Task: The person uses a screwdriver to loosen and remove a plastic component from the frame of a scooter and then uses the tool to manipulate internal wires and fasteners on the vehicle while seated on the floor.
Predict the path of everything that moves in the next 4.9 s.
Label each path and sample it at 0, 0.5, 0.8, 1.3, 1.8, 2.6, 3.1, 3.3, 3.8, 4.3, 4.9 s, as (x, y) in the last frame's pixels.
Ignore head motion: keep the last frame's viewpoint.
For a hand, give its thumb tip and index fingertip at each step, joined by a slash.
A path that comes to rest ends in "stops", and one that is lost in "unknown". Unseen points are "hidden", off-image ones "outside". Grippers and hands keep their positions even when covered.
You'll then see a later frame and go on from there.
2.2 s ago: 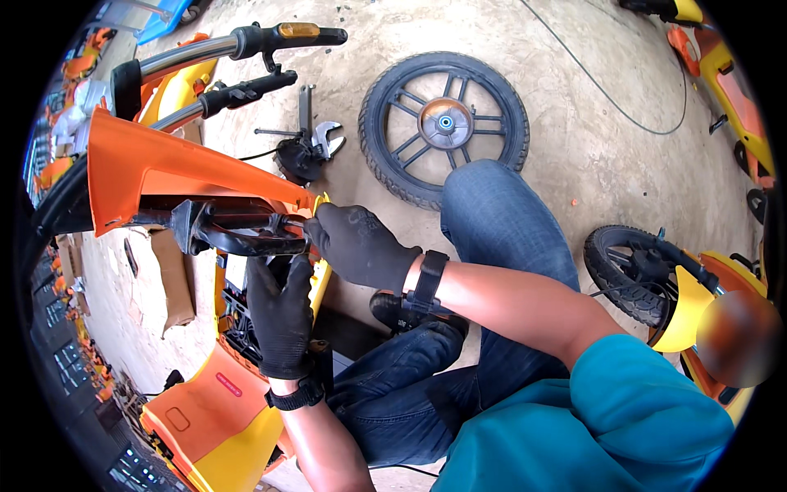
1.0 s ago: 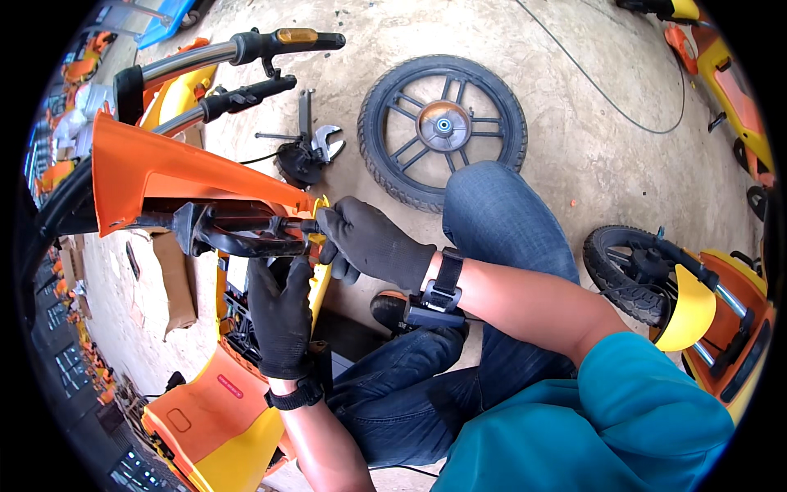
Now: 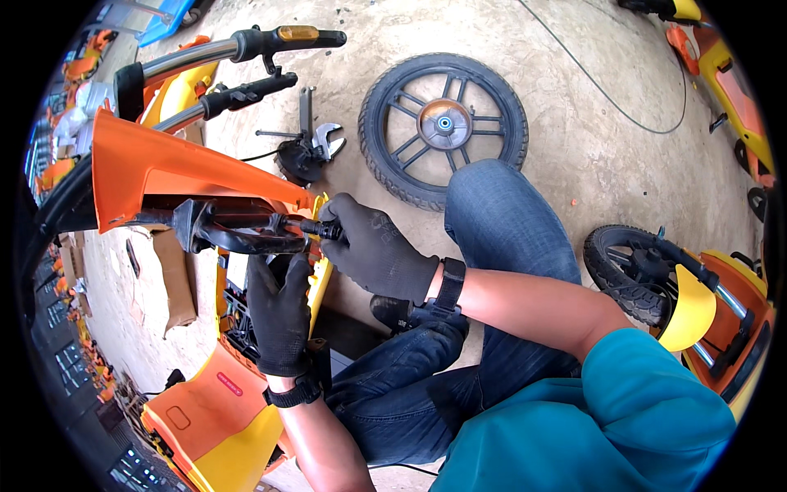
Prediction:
left hand: (303, 262)/(285, 236) (300, 265)/(292, 243) (301, 275)/(305, 249) (305, 271)/(303, 250) (304, 273)/(308, 258) (303, 269)/(291, 245) (305, 263)/(287, 236) (304, 264)/(287, 238) (300, 263)/(290, 247) (344, 265)/(334, 238) (329, 238)/(328, 217)
right hand: (325, 234)/(332, 214) (325, 239)/(333, 224) (325, 240)/(331, 218) (331, 242)/(332, 220) (317, 234)/(327, 233) (327, 240)/(335, 219) (318, 247)/(332, 237) (326, 242)/(336, 222) (327, 239)/(339, 227) (331, 234)/(340, 217) (367, 206)/(368, 206)

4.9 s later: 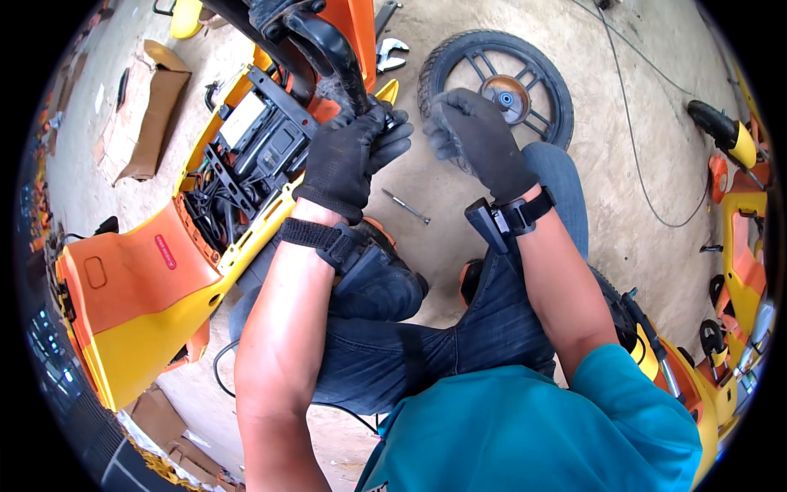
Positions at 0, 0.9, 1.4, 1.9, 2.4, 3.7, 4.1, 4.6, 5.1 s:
slim silver screwdriver: (407, 207) (432, 135) (451, 82) (438, 91) (430, 91) hidden hidden hidden hidden
left hand: (390, 119)/(393, 103) (386, 118)/(396, 107) (386, 114)/(393, 105) (387, 113)/(393, 103) (388, 112)/(396, 103) (393, 114)/(396, 106) (400, 107)/(410, 110) stops
right hand: (431, 116)/(426, 119) (417, 170)/(421, 167) (496, 82)/(489, 75) (480, 83)/(469, 74) (474, 78)/(455, 73) (415, 83)/(424, 94) (424, 74)/(430, 76) (420, 91)/(407, 97) (421, 89)/(409, 101)

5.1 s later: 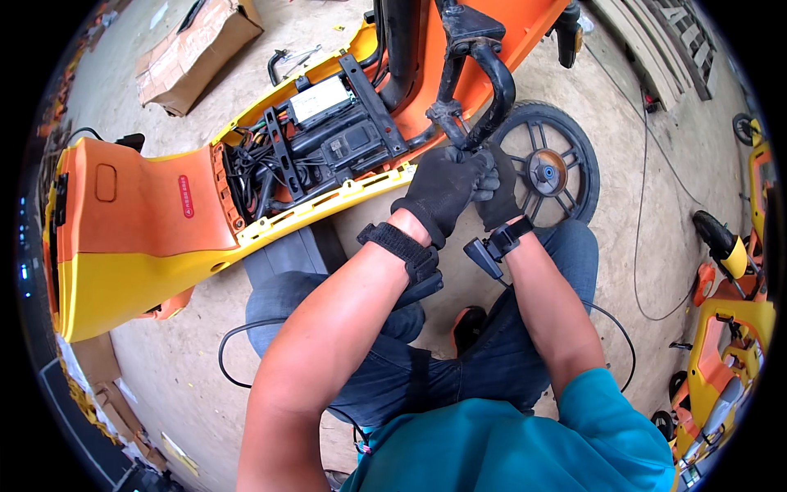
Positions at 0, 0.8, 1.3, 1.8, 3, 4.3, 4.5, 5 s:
slim silver screwdriver: hidden hidden hidden hidden hidden hidden (532, 158) (524, 189)
left hand: (491, 155)/(493, 158) (492, 156)/(491, 165) (492, 158)/(488, 168) (492, 156)/(486, 170) (494, 156)/(486, 168) (502, 170)/(504, 174) (500, 171)/(509, 170) (498, 182)/(497, 181)
right hand: (493, 141)/(480, 149) (473, 157)/(470, 162) (467, 163)/(463, 167) (463, 166)/(457, 171) (463, 168)/(455, 173) (501, 166)/(486, 176) (511, 178)/(515, 156) (512, 180)/(498, 178)

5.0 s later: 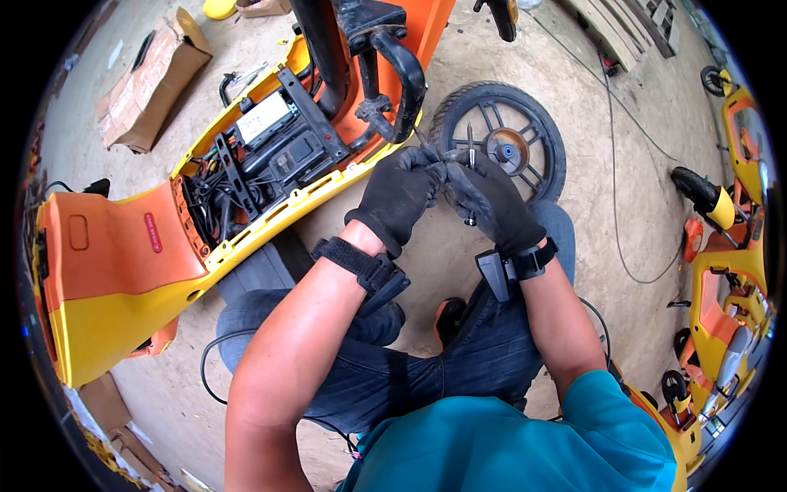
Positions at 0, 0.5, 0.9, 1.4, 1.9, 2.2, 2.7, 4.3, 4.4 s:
slim silver screwdriver: (472, 172) (472, 171) (479, 170) (480, 169) (480, 158) (474, 157) (470, 156) (429, 220) (428, 220)
small black cylindrical component with metal pin: (434, 155) (441, 163) (447, 157) (447, 161) (453, 162) (451, 159) (453, 157) hidden hidden
left hand: (443, 169)/(444, 169) (443, 162)/(448, 167) (457, 182)/(449, 187) (465, 197)/(456, 200) (469, 196)/(459, 199) (475, 198)/(461, 198) (480, 196)/(467, 194) (590, 172)/(567, 165) (593, 173)/(565, 165)
right hand: (457, 165)/(444, 165) (456, 171)/(445, 171) (466, 167)/(456, 159) (464, 171)/(454, 161) (461, 186)/(452, 159) (456, 188)/(453, 158) (456, 189)/(454, 175) (426, 227)/(434, 229) (424, 228)/(433, 230)

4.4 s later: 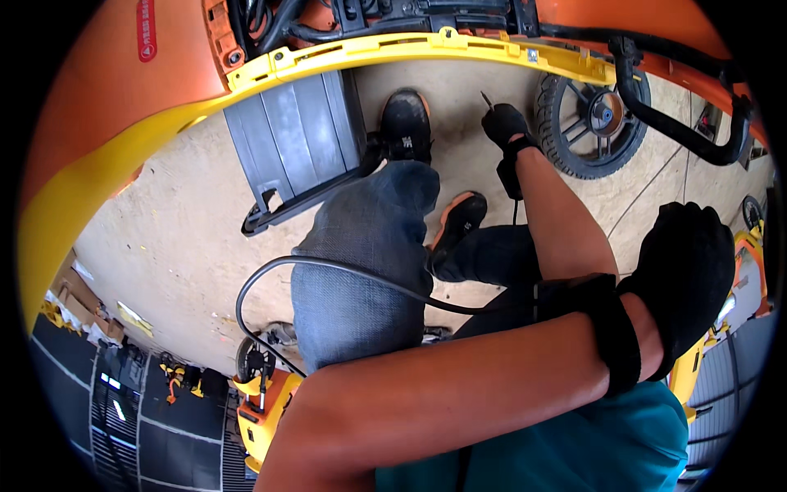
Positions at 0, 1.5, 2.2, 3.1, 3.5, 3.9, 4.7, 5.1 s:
slim silver screwdriver: (492, 108) (613, 390) (553, 406) (472, 457) (472, 458) (465, 462) (464, 448) (421, 460)
left hand: (708, 284)/(702, 260) (323, 424)/(315, 421) (277, 419)/(278, 414) (258, 401)/(249, 396) (260, 399)/(250, 396) (253, 405)/(250, 405) (236, 405)/(234, 400) (241, 395)/(245, 391)
right hand: (485, 114)/(490, 119) (592, 398)/(593, 392) (530, 405)/(531, 403) (457, 460)/(464, 448) (455, 457)/(458, 455) (451, 462)/(452, 456) (450, 447)/(450, 444) (405, 458)/(412, 452)

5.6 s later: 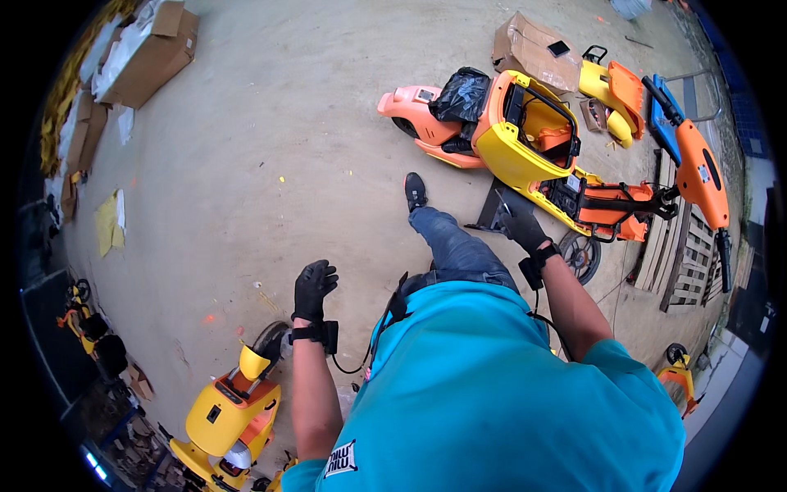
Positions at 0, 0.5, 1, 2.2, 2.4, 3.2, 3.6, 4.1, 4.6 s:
slim silver screwdriver: (505, 205) (281, 89) (240, 42) outside outside (598, 18) (621, 47) (615, 68) hidden
left hand: (320, 265)/(327, 263) (267, 87)/(297, 79) (244, 37)/(253, 38) outside outside (599, 22)/(589, 19) (622, 52)/(612, 47) (605, 64)/(604, 66) (631, 44)/(628, 45)
right hand: (501, 216)/(500, 215) (281, 106)/(284, 95) outside/(263, 10) outside outside outside/(605, 1) (609, 51)/(605, 56) (618, 57)/(618, 63) (634, 53)/(631, 55)

